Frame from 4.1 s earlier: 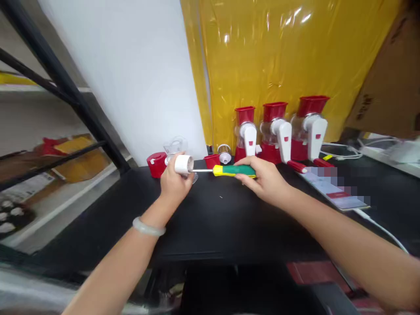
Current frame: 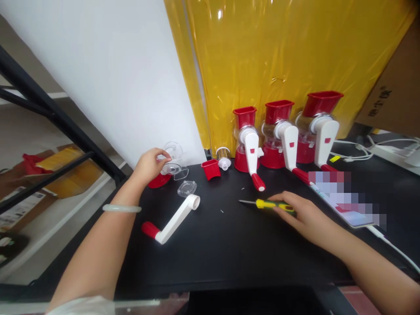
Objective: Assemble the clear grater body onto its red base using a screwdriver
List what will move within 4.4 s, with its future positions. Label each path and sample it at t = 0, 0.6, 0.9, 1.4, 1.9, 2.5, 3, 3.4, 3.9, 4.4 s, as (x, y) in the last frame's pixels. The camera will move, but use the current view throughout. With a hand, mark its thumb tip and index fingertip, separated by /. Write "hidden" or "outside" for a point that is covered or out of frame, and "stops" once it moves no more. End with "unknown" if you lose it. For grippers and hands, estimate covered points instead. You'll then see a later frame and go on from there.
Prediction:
clear plastic grater body: (173, 161) (218, 177) (218, 176) (216, 177) (216, 177) (217, 174) (216, 181) (215, 182) (217, 176) (217, 176)
small clear plastic plate: (187, 188) (189, 188) (189, 188) (191, 187) (164, 149) (198, 195) (191, 206) (189, 204) hidden hidden
left hand: (170, 159)/(168, 159) (219, 180)/(220, 183) (223, 187)/(217, 174) (196, 192)/(186, 195) (169, 161)/(169, 167) (209, 202)/(207, 191) (195, 208)/(194, 206) (199, 209)/(198, 207) (216, 214)/(220, 212) (220, 215)/(221, 213)
right hand: (275, 208)/(268, 203) (280, 211)/(272, 204) (280, 212)/(272, 205) (280, 213)/(273, 206) (286, 201)/(276, 183) (209, 179)/(199, 146) (208, 181)/(202, 164) (208, 195)/(200, 165) (257, 175)/(257, 178) (277, 212)/(279, 206)

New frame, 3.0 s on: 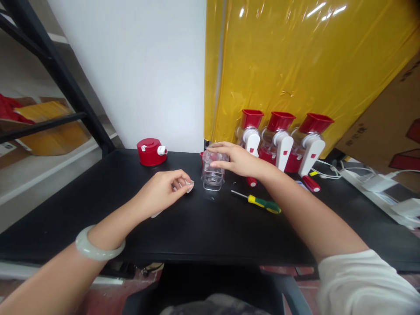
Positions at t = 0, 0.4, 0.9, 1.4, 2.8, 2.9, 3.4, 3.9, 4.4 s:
green and yellow screwdriver: (256, 200) (256, 200) (256, 200) (255, 199) (242, 204) (242, 204) (241, 206) (244, 198) (260, 128)
small clear plastic plate: (188, 186) (186, 184) hidden hidden hidden hidden hidden hidden (216, 156)
small metal screw: (213, 198) (213, 198) (213, 198) hidden (214, 195) (214, 195) (213, 193) (212, 190) (221, 142)
left hand: (193, 187)/(191, 186) (197, 189)/(194, 188) (208, 198)/(211, 197) (211, 200)/(212, 199) (216, 198)/(215, 199) (216, 198)/(214, 199) (213, 200)/(210, 202) (213, 198)/(209, 182) (225, 176)/(206, 154)
right hand: (210, 165)/(206, 150) (206, 179)/(203, 150) (258, 166)/(256, 170) (261, 206)/(262, 202) (250, 213)/(250, 207) (250, 213)/(250, 207) (248, 215)/(248, 207) (256, 208)/(256, 192) (272, 110)/(279, 116)

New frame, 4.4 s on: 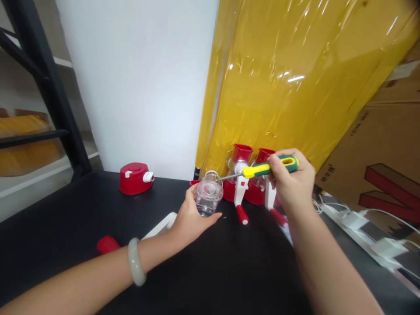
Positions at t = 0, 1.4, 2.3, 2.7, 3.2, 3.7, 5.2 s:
green and yellow screwdriver: (256, 171) (229, 174) (220, 174) (219, 173) stops
clear plastic grater body: (209, 195) (200, 189) (190, 186) (186, 183) (184, 181) (184, 180) (181, 178)
left hand: (218, 213)/(199, 187) (197, 203)/(199, 171) (190, 198)/(193, 170) (188, 196)/(190, 169) (187, 193)/(190, 167) stops
right hand: (267, 156)/(272, 161) (252, 158)/(250, 164) (249, 166)/(242, 161) (244, 164)/(241, 161) (237, 170)/(238, 162) (237, 167)/(233, 162) (235, 169)/(235, 163)

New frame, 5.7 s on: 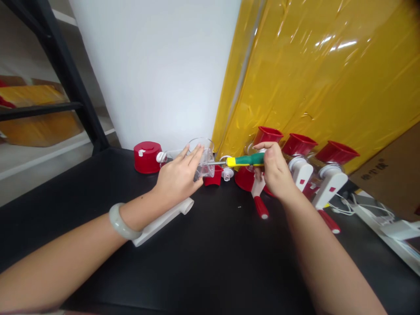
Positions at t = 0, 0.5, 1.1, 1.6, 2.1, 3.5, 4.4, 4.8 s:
green and yellow screwdriver: (237, 161) (236, 160) (238, 161) (236, 160) (236, 161) (243, 161) (252, 186) (279, 176)
clear plastic grater body: (195, 160) (194, 159) (196, 159) (195, 159) (194, 158) (197, 154) (221, 185) (222, 184)
small metal screw: (239, 207) (239, 207) (239, 207) (239, 207) (239, 207) (239, 207) (245, 206) (254, 193)
left hand: (198, 173)/(203, 147) (198, 172)/(202, 147) (199, 173)/(204, 147) (198, 173)/(203, 146) (197, 171)/(202, 146) (198, 170)/(209, 144) (223, 199)/(214, 174) (227, 198)/(221, 158)

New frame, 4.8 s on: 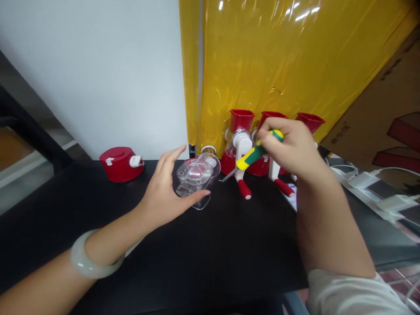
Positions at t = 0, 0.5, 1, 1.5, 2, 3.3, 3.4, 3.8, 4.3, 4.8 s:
green and yellow screwdriver: (249, 158) (249, 159) (247, 161) (243, 162) (240, 169) (255, 134) (253, 135) (252, 136) (247, 137) (233, 136)
clear plastic grater body: (197, 178) (200, 177) (199, 177) (199, 178) (198, 177) (181, 160) (181, 161) (182, 162) (183, 162) (176, 160)
left hand: (205, 190)/(190, 151) (205, 190)/(206, 192) (205, 189)/(204, 190) (202, 189)/(201, 189) (201, 188)/(199, 188) (180, 174)/(178, 142) (180, 175)/(179, 143) (182, 176)/(181, 143) (183, 177)/(184, 144) (176, 174)/(178, 142)
right hand: (259, 136)/(262, 145) (271, 128)/(267, 143) (269, 131)/(265, 145) (264, 130)/(260, 146) (255, 153)/(255, 157) (307, 112)/(282, 124) (302, 113)/(279, 125) (302, 110)/(278, 126) (293, 113)/(272, 128) (265, 124)/(258, 117)

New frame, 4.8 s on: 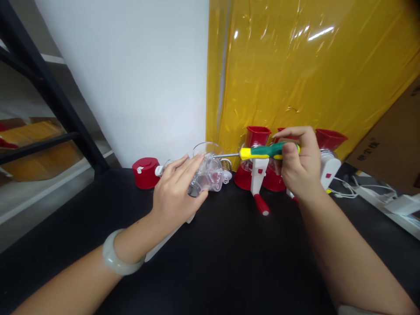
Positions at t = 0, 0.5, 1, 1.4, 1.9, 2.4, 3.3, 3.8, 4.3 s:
green and yellow screwdriver: (254, 152) (251, 152) (249, 151) (247, 152) (245, 154) (242, 154) (242, 153) (240, 157) (245, 153)
right hand: (285, 143)/(278, 136) (288, 145)/(271, 136) (275, 147)/(276, 135) (270, 147)/(273, 137) (267, 141)/(265, 143) (267, 143)/(264, 140) (261, 147)/(263, 141) (254, 151)/(255, 150) (260, 139)/(265, 151)

